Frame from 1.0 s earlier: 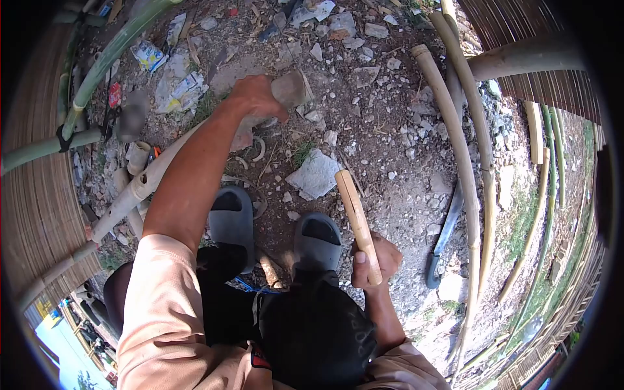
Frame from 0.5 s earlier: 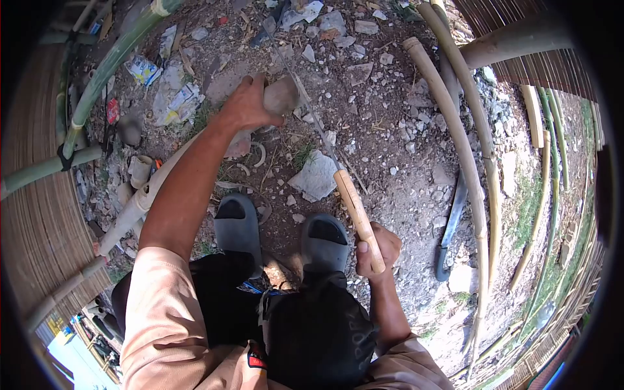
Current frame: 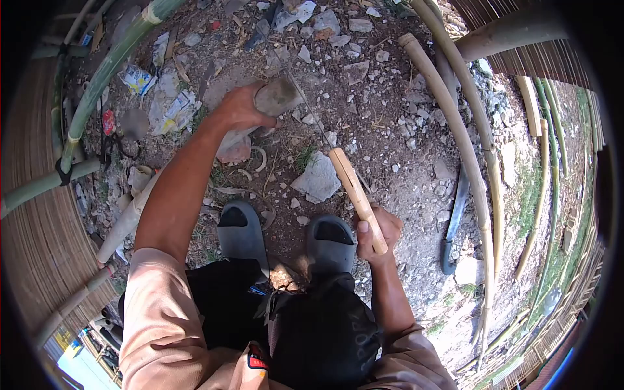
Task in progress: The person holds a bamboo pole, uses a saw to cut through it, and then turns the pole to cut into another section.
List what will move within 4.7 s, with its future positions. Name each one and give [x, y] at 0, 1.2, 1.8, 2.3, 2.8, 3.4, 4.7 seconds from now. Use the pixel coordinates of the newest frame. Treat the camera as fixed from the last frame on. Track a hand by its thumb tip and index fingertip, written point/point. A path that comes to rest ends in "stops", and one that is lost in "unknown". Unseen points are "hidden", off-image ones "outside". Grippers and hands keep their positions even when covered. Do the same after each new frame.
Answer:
thick pale bamboo pole: [152, 189] [183, 175] [160, 182] [162, 183] [155, 195] [178, 164] [168, 196]
hand saw with wooden handle: [336, 154] [299, 108] [280, 80] [291, 88] [283, 88] [291, 92] [320, 106]
left hand: [273, 124]/[263, 88] [186, 194]/[191, 165] [253, 134]/[238, 87] [253, 134]/[240, 95] [236, 104]/[232, 94] [263, 73]/[262, 88] [279, 89]/[268, 96]
right hand: [357, 220]/[360, 220] [324, 177]/[323, 189] [318, 134]/[320, 156] [330, 149]/[330, 169] [323, 145]/[324, 167] [320, 153]/[323, 170] [371, 167]/[364, 172]

